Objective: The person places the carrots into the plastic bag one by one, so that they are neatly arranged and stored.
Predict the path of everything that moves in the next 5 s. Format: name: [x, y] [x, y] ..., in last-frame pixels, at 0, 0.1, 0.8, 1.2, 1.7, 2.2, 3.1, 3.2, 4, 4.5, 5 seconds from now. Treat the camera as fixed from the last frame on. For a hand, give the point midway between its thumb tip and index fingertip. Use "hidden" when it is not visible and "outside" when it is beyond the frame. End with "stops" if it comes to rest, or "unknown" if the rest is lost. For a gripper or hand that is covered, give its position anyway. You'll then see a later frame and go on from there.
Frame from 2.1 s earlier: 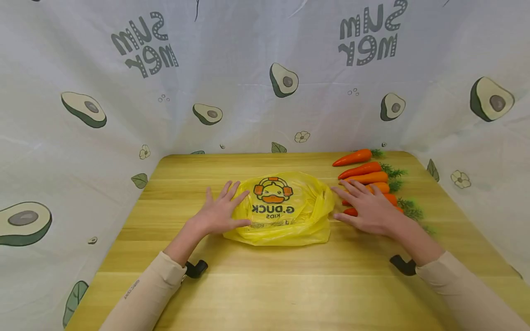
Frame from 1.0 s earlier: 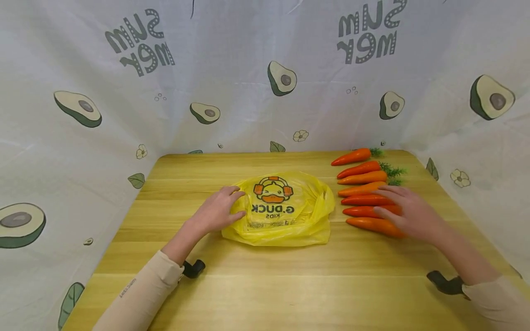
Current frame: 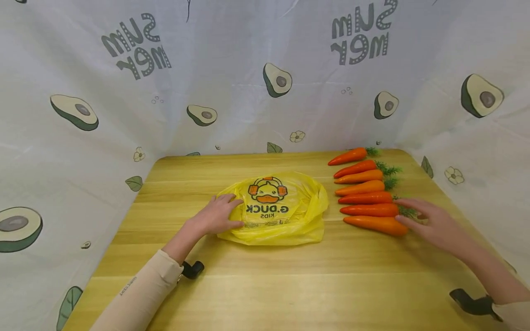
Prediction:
orange toy carrot: [377, 224] [377, 224] [377, 224] [377, 223] [378, 224] [378, 225] [378, 225] [378, 226] [371, 213] [361, 202] [342, 191]
right hand: [408, 211] [408, 212] [406, 223] [404, 225] [403, 226] [402, 226] [402, 227] [402, 227] [397, 215] [386, 204] [365, 194]

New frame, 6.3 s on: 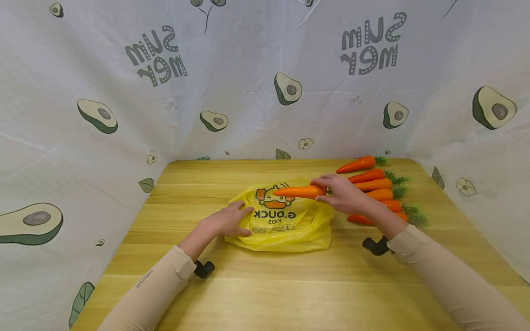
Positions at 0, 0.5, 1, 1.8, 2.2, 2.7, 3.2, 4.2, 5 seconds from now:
orange toy carrot: [303, 192] [292, 194] [286, 197] [283, 193] stops
left hand: [262, 221] [262, 221] [263, 222] [264, 214] [258, 208] [259, 208] [261, 212] unknown
right hand: [323, 193] [311, 196] [304, 196] [304, 192] stops

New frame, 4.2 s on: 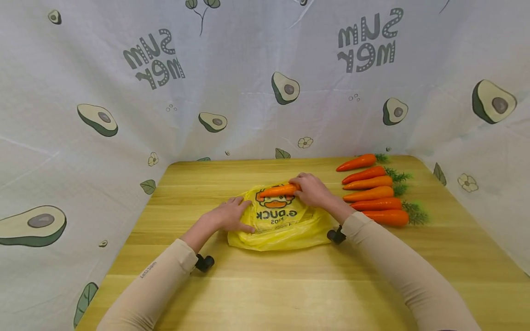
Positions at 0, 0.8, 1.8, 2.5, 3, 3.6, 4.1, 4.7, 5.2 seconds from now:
right hand: [301, 187] [301, 189] [298, 189] [300, 190] [298, 187] [297, 188] [304, 190] [322, 193] [345, 196]

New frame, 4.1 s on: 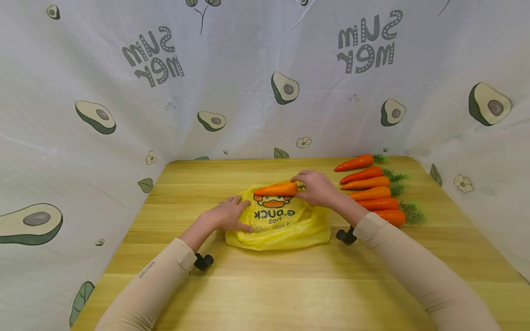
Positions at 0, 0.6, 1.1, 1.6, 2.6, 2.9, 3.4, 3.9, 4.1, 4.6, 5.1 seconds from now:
red-orange toy carrot: [387, 217] [387, 217] [387, 217] [387, 217] [387, 217] [387, 217] [387, 217] [387, 217] [374, 219] stops
right hand: [303, 190] [321, 192] [343, 196] [364, 200] [391, 209] [395, 214] [398, 216] [402, 220] stops

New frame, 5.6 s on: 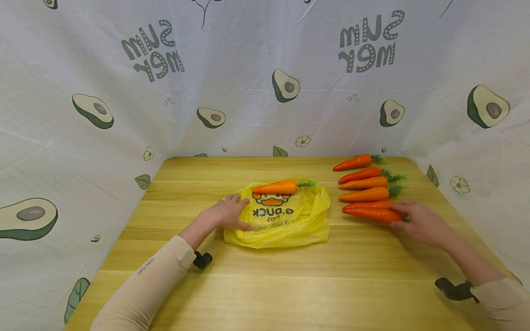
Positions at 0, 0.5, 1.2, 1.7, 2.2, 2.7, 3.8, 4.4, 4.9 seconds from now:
red-orange toy carrot: [374, 213] [372, 211] [363, 200] [347, 195] [331, 189] [315, 186] [288, 191] [283, 195] [281, 196]
right hand: [400, 217] [398, 213] [388, 203] [372, 197] [353, 191] [337, 188] [310, 192] [304, 195] [303, 197]

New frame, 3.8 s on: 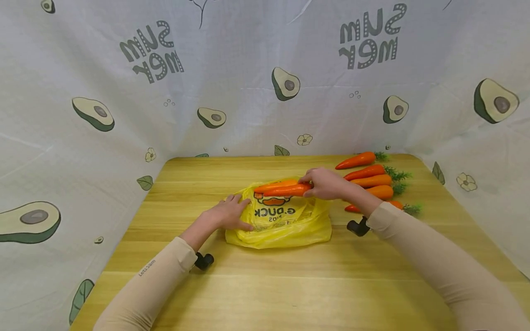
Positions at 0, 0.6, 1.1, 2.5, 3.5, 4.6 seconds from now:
right hand: [311, 191] [306, 195] [304, 197] [306, 198] [349, 198] [388, 204]

